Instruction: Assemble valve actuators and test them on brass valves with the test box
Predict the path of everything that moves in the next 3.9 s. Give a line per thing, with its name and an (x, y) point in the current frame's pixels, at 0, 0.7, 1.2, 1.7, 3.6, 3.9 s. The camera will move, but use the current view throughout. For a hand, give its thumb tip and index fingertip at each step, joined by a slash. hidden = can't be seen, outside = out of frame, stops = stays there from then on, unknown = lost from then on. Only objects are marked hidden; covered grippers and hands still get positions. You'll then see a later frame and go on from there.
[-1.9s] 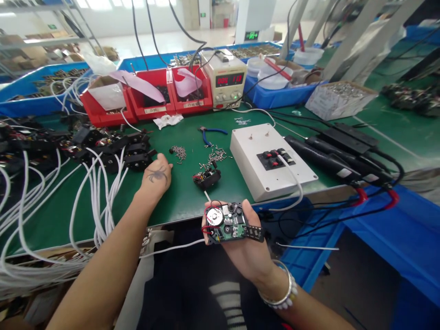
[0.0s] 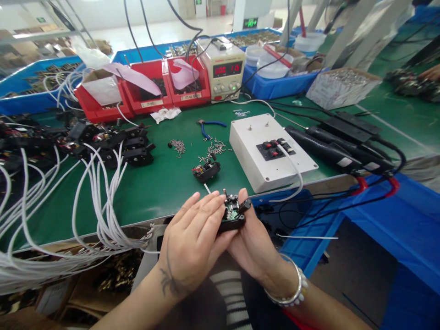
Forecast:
black valve actuator with circuit board and white cable: (228, 214) (223, 208) (233, 212) (234, 219) (193, 203) (193, 202)
black electric screwdriver: (327, 154) (327, 154) (327, 154) (327, 154) hidden (300, 144)
left hand: (235, 226)/(228, 209) (201, 143)/(197, 140) (218, 203)/(222, 209) (219, 218)/(223, 225) (198, 210)/(186, 192) (197, 209)/(186, 192)
right hand: (243, 191)/(216, 202) (240, 182)/(205, 203) (245, 186)/(212, 202) (246, 194)/(213, 204) unknown

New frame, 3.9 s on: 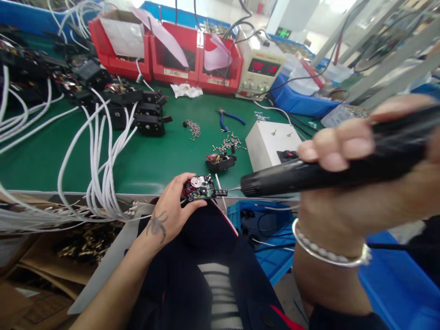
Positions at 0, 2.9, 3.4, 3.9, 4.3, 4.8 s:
black valve actuator with circuit board and white cable: (200, 189) (54, 88) hidden hidden hidden hidden
black valve actuator with circuit board and white cable: hidden hidden (18, 93) (194, 219) (220, 202) (230, 203)
black electric screwdriver: (344, 160) hidden hidden hidden (350, 172) (350, 172)
left hand: (202, 197)/(196, 177) (79, 93)/(69, 85) (30, 82)/(24, 83) (195, 256)/(192, 204) (212, 212)/(211, 184) (189, 116)/(190, 120)

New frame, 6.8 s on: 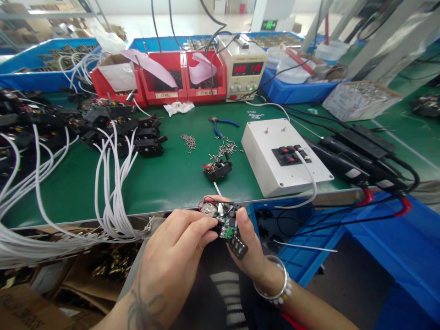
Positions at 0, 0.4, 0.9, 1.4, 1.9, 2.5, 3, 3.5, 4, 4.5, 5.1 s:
black valve actuator with circuit board and white cable: (224, 223) (225, 220) (225, 207) (227, 206) (237, 218) (231, 221) (230, 227) (200, 199) stops
black electric screwdriver: (338, 165) (338, 165) (338, 165) (338, 165) (338, 165) (338, 165) (338, 165) (338, 165) (402, 122) hidden (190, 151)
left hand: (213, 227)/(216, 224) (228, 232)/(218, 208) (221, 209)/(220, 193) (191, 151)/(188, 153) (218, 217)/(222, 224) (215, 228)/(220, 236) (234, 243)/(218, 206) (206, 202)/(193, 184) (208, 208)/(193, 186) stops
right hand: (238, 205)/(208, 199) (245, 200)/(204, 206) (245, 193)/(216, 198) (247, 190)/(213, 198) (250, 196)/(214, 210) (245, 203)/(208, 203) (260, 210)/(218, 210) (388, 190)/(379, 187) (404, 101)/(412, 103) (299, 90)/(299, 136) (200, 124)/(223, 147)

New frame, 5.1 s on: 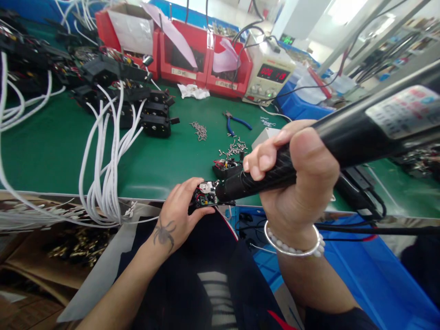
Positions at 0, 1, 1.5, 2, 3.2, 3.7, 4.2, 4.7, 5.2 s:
black valve actuator with circuit board and white cable: (206, 194) (188, 181) (49, 78) (53, 75) hidden hidden hidden hidden hidden
black valve actuator with circuit board and white cable: (225, 168) (225, 168) (225, 168) (225, 168) (208, 166) (183, 167) stops
black electric screwdriver: (323, 147) hidden hidden (345, 192) stops
white test cable with red wire and plug: (325, 210) (325, 210) (325, 210) (325, 210) (325, 210) (325, 210) (325, 210) (325, 210) (335, 214)
left hand: (216, 207)/(205, 180) (193, 186)/(181, 165) (37, 48)/(31, 55) (66, 52)/(56, 48) (210, 167)/(205, 155) (189, 165)/(182, 147) (320, 252)/(302, 245) (283, 253)/(276, 226) (258, 247)/(273, 243)

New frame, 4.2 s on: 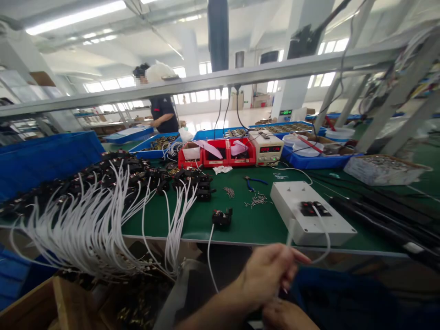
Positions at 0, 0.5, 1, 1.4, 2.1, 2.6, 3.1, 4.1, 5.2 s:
white test cable with red wire and plug: (328, 242) (328, 242) (336, 238) (355, 237) (357, 235) (357, 232) (357, 230) (352, 230) (341, 233)
left hand: (291, 245)/(305, 260) (266, 241)/(272, 238) (266, 252)/(281, 256) (269, 252)/(283, 256) (284, 270)/(296, 302) (282, 275)/(297, 288) (281, 277)/(293, 278) (284, 282)/(291, 273) (281, 281)/(286, 277)
right hand: outside (291, 286)/(292, 290) (283, 267)/(276, 278) (330, 268)/(307, 274) (316, 262)/(311, 263) (310, 261)/(308, 259) (307, 258)/(305, 257) (297, 265)/(297, 262) (291, 260)/(291, 260)

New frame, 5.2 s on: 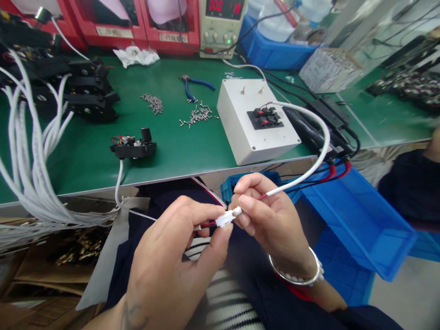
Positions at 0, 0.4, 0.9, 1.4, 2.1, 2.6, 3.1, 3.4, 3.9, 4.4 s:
white test cable with red wire and plug: (327, 139) (336, 140) (352, 139) (356, 145) (368, 162) (368, 161) (362, 161) (351, 153) (353, 158) (359, 163)
left hand: (216, 223)/(223, 219) (220, 218)/(228, 216) (221, 216)/(229, 212) (229, 215)/(232, 210) (231, 221)/(225, 212) (228, 219)/(230, 213) (228, 218)/(226, 211) (226, 218)/(229, 211) (231, 219)/(228, 211) (236, 219)/(234, 213)
right hand: (234, 193)/(235, 191) (235, 197)/(237, 193) (235, 200)/(241, 187) (248, 201)/(258, 191) (233, 212)/(260, 199) (229, 216)/(260, 202) (231, 212)/(256, 199) (231, 213)/(239, 218) (239, 216)/(251, 244) (246, 214)/(255, 241)

